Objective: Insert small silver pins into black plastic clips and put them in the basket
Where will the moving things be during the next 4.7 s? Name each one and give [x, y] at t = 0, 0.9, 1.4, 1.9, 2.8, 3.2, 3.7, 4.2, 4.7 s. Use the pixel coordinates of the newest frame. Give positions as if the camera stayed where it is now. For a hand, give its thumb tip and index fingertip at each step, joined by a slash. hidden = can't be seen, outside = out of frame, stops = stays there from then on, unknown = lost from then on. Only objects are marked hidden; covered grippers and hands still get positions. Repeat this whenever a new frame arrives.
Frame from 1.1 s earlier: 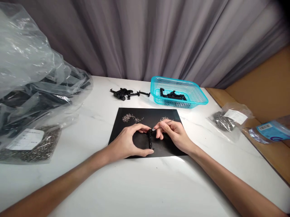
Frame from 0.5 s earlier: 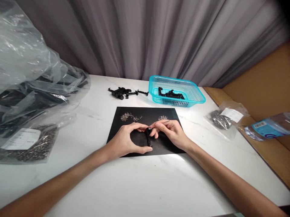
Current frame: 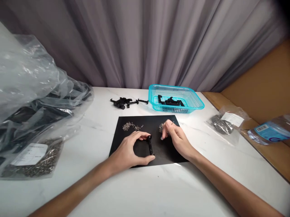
black plastic clip: [150, 146] [169, 104] stops
black plastic clip: [143, 101] [143, 101] [139, 104] [141, 110] [128, 122] [144, 135] [148, 142] [147, 143] [145, 141]
left hand: [152, 156]/[150, 137] [140, 138]/[142, 134] [124, 123]/[121, 128] [131, 128]/[128, 131] [127, 118]/[134, 119] [148, 144]/[151, 131] [150, 154]/[151, 129] [151, 156]/[152, 127] [153, 153]/[150, 130]
right hand: [166, 123]/[163, 139] [174, 101]/[174, 106] [140, 113]/[137, 107] [144, 113]/[145, 113] [146, 134]/[143, 132] [154, 135]/[152, 135] [155, 139]/[152, 133] [154, 139]/[150, 132] [152, 141]/[153, 138]

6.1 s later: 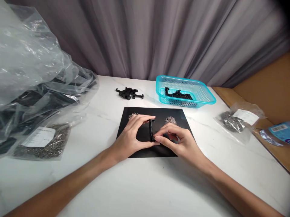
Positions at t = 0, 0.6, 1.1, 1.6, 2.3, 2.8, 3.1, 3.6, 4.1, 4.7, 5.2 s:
black plastic clip: [151, 130] [151, 132] [153, 136] [152, 137] [151, 133] [150, 136] [149, 136] [148, 130] [149, 130] [149, 131] [150, 132]
thin metal tool with white tip: hidden hidden hidden hidden [169, 135] [165, 140] [168, 142] [179, 122] [174, 118] [182, 116] [180, 121]
left hand: [156, 140]/[155, 119] [153, 139]/[155, 121] [153, 142]/[158, 126] [156, 144]/[157, 126] [158, 143]/[155, 123] [152, 143]/[153, 125] [152, 143]/[152, 126] [155, 140]/[150, 121] [155, 139]/[151, 121] [154, 139]/[152, 120] [156, 143]/[153, 122]
right hand: [156, 136]/[156, 139] [155, 144]/[152, 144] [154, 148]/[155, 147] [153, 147]/[155, 148] [163, 137]/[162, 143] [159, 144]/[156, 148] [158, 147]/[153, 151] [182, 124]/[172, 123] [172, 123]/[167, 116] [180, 116]/[180, 118] [174, 123]/[173, 126]

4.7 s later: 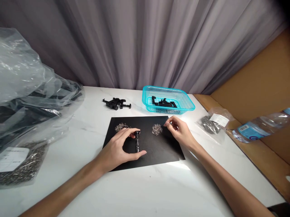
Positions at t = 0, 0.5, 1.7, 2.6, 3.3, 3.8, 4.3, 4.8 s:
black plastic clip: [137, 142] [138, 143] [145, 149] stops
thin metal tool with white tip: [169, 125] [166, 130] [156, 139] [151, 147] [152, 153] [172, 142] [155, 137] [153, 139]
left hand: [142, 150]/[140, 131] [144, 154]/[141, 133] [153, 165]/[146, 142] [153, 162]/[146, 142] [153, 164]/[146, 143] [153, 167]/[147, 143] [153, 166]/[147, 145] [153, 166]/[147, 146]
right hand: [166, 125]/[166, 126] [160, 133]/[160, 135] [150, 140]/[150, 141] [150, 142]/[146, 142] [151, 144]/[142, 142] [167, 131]/[163, 144] [156, 135]/[153, 139] [153, 138]/[151, 138]

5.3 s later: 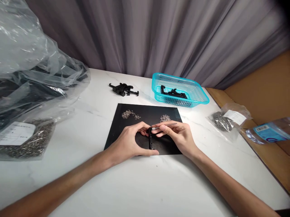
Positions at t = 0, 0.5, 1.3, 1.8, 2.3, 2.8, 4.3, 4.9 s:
black plastic clip: [150, 139] [150, 139] [150, 137] [152, 136] [154, 130] [157, 125] [176, 94] [176, 94]
black plastic clip: [134, 93] [134, 93] [134, 93] [134, 93] [134, 93] [134, 93] hidden [120, 105]
thin metal tool with white tip: [159, 128] [159, 129] [163, 139] [161, 136] hidden hidden hidden [144, 117]
left hand: [159, 153]/[152, 134] [159, 153]/[153, 134] [156, 150]/[153, 126] [156, 151]/[153, 124] [147, 125]/[147, 123] [149, 129]/[149, 123] [122, 110]/[123, 111] [129, 105]/[130, 110]
right hand: [161, 126]/[155, 127] [159, 128]/[154, 128] [151, 146]/[154, 149] [151, 145]/[155, 147] [162, 132]/[157, 132] [167, 128]/[163, 125] unknown

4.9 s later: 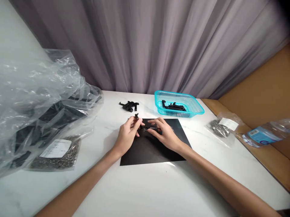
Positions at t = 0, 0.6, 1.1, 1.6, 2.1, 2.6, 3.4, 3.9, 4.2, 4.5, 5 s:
black plastic clip: [136, 120] [138, 123] [145, 129] [153, 137] [151, 139] [148, 137] [155, 138] [157, 136] stops
thin metal tool with white tip: [153, 128] [159, 132] [164, 132] [163, 137] [162, 137] [164, 134] [166, 135] [165, 140] stops
left hand: [142, 119]/[141, 123] [143, 120]/[143, 126] [147, 127]/[148, 135] [157, 143]/[152, 138] [156, 143]/[155, 140] [154, 141]/[152, 140] [158, 146]/[156, 129] [158, 146]/[157, 127] [159, 148]/[157, 128] stops
right hand: [149, 131]/[146, 124] [158, 133]/[155, 134] [160, 133]/[159, 133] [160, 138]/[160, 139] [159, 139]/[158, 138] [160, 136]/[159, 136] [162, 139]/[161, 140] [162, 141]/[162, 144] [163, 139]/[161, 141] [162, 142]/[161, 141] [162, 144]/[159, 143]

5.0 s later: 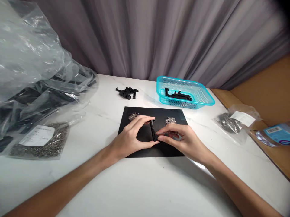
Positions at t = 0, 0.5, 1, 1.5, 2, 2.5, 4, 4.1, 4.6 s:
black plastic clip: [153, 131] [153, 130] [155, 134] [155, 138] [152, 132] [151, 132] [150, 127] [150, 127] [152, 131]
thin metal tool with white tip: [166, 133] [164, 137] [164, 140] [161, 143] [172, 131] [165, 135] [177, 119] [179, 117] [179, 118]
left hand: [155, 140]/[157, 120] [153, 138]/[156, 119] [154, 141]/[159, 124] [154, 141]/[164, 128] [154, 142]/[153, 121] [153, 140]/[155, 123] [155, 136]/[152, 118] [155, 136]/[153, 118] [155, 141]/[155, 121]
right hand: [159, 137]/[157, 136] [158, 138]/[156, 141] [159, 145]/[157, 146] [155, 147]/[157, 148] [172, 124]/[166, 135] [161, 136]/[157, 140] [173, 119]/[172, 120] [176, 117]/[175, 118] [175, 119]/[172, 120]

